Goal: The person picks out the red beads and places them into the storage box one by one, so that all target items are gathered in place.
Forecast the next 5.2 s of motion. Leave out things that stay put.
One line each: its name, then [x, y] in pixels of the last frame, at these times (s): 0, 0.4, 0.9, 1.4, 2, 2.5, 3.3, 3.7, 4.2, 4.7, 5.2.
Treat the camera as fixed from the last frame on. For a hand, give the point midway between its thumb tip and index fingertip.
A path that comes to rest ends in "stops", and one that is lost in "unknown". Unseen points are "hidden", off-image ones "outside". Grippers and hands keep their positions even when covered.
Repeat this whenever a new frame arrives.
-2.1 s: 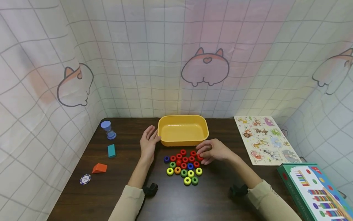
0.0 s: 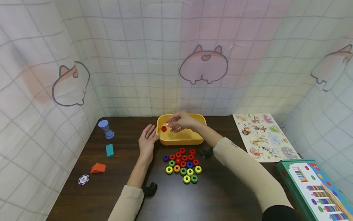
red bead: [196, 162] [196, 162] [196, 162] [196, 162] [176, 128] [169, 129] stops
red bead: [178, 161] [178, 161] [178, 161] [178, 161] [178, 161] [178, 161] [178, 161] [178, 161] [176, 155] [175, 148] [175, 126]
right hand: [169, 123] [184, 145] [193, 158] [192, 156] [175, 124] [168, 125] [173, 138] [176, 155] [174, 159] [173, 146] [174, 124]

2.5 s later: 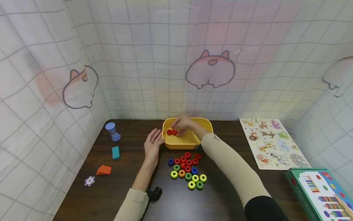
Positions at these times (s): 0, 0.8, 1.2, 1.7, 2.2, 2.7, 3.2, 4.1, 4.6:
red bead: [183, 165] [183, 165] [183, 165] [181, 159] [180, 152] [180, 129] [179, 131] stops
right hand: [174, 128] [178, 141] [181, 159] [178, 163] [178, 149] [180, 127] [178, 129] [184, 128] [184, 161]

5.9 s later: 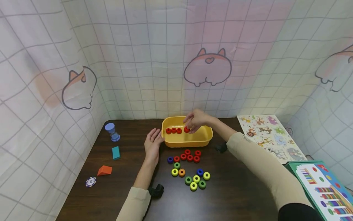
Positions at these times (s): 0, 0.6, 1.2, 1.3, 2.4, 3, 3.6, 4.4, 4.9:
red bead: [177, 159] [177, 159] [177, 159] [177, 159] [184, 132] [190, 128] stops
right hand: [185, 125] [185, 126] [176, 150] [175, 153] [182, 128] [189, 124] [188, 126] [195, 155] [193, 156]

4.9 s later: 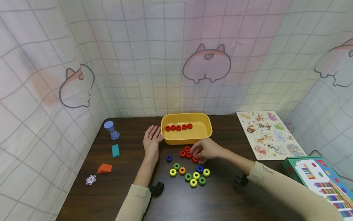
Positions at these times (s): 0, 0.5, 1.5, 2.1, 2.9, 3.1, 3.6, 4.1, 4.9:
red bead: [195, 160] [195, 134] [195, 126] stops
red bead: [198, 150] [198, 150] [198, 150] [198, 150] [194, 143] [189, 133] [173, 129] [169, 135] [168, 135]
right hand: [193, 154] [193, 130] [194, 120] [196, 147] [191, 139] [186, 130] [171, 125] [167, 130] [180, 145]

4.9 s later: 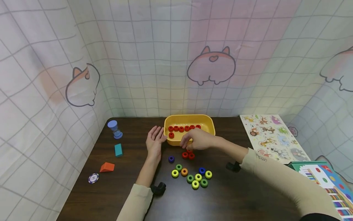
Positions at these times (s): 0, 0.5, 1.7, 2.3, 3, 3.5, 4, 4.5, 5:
red bead: [191, 156] [192, 160] [179, 131] [177, 136] stops
red bead: [185, 155] [185, 155] [185, 155] [185, 155] [184, 156] [187, 156] [185, 154] [184, 131] [183, 135]
right hand: [183, 145] [188, 155] [177, 127] [176, 129] [182, 153] [184, 152] [182, 148] [182, 128] [182, 130]

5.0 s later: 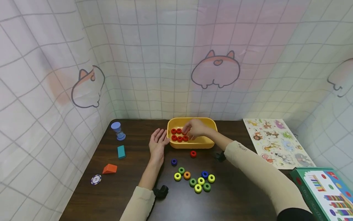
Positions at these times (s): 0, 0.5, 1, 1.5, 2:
red bead: [193, 153] [193, 153] [196, 162] [195, 162] [193, 134]
right hand: [185, 133] [192, 148] [194, 157] [192, 155] [191, 131]

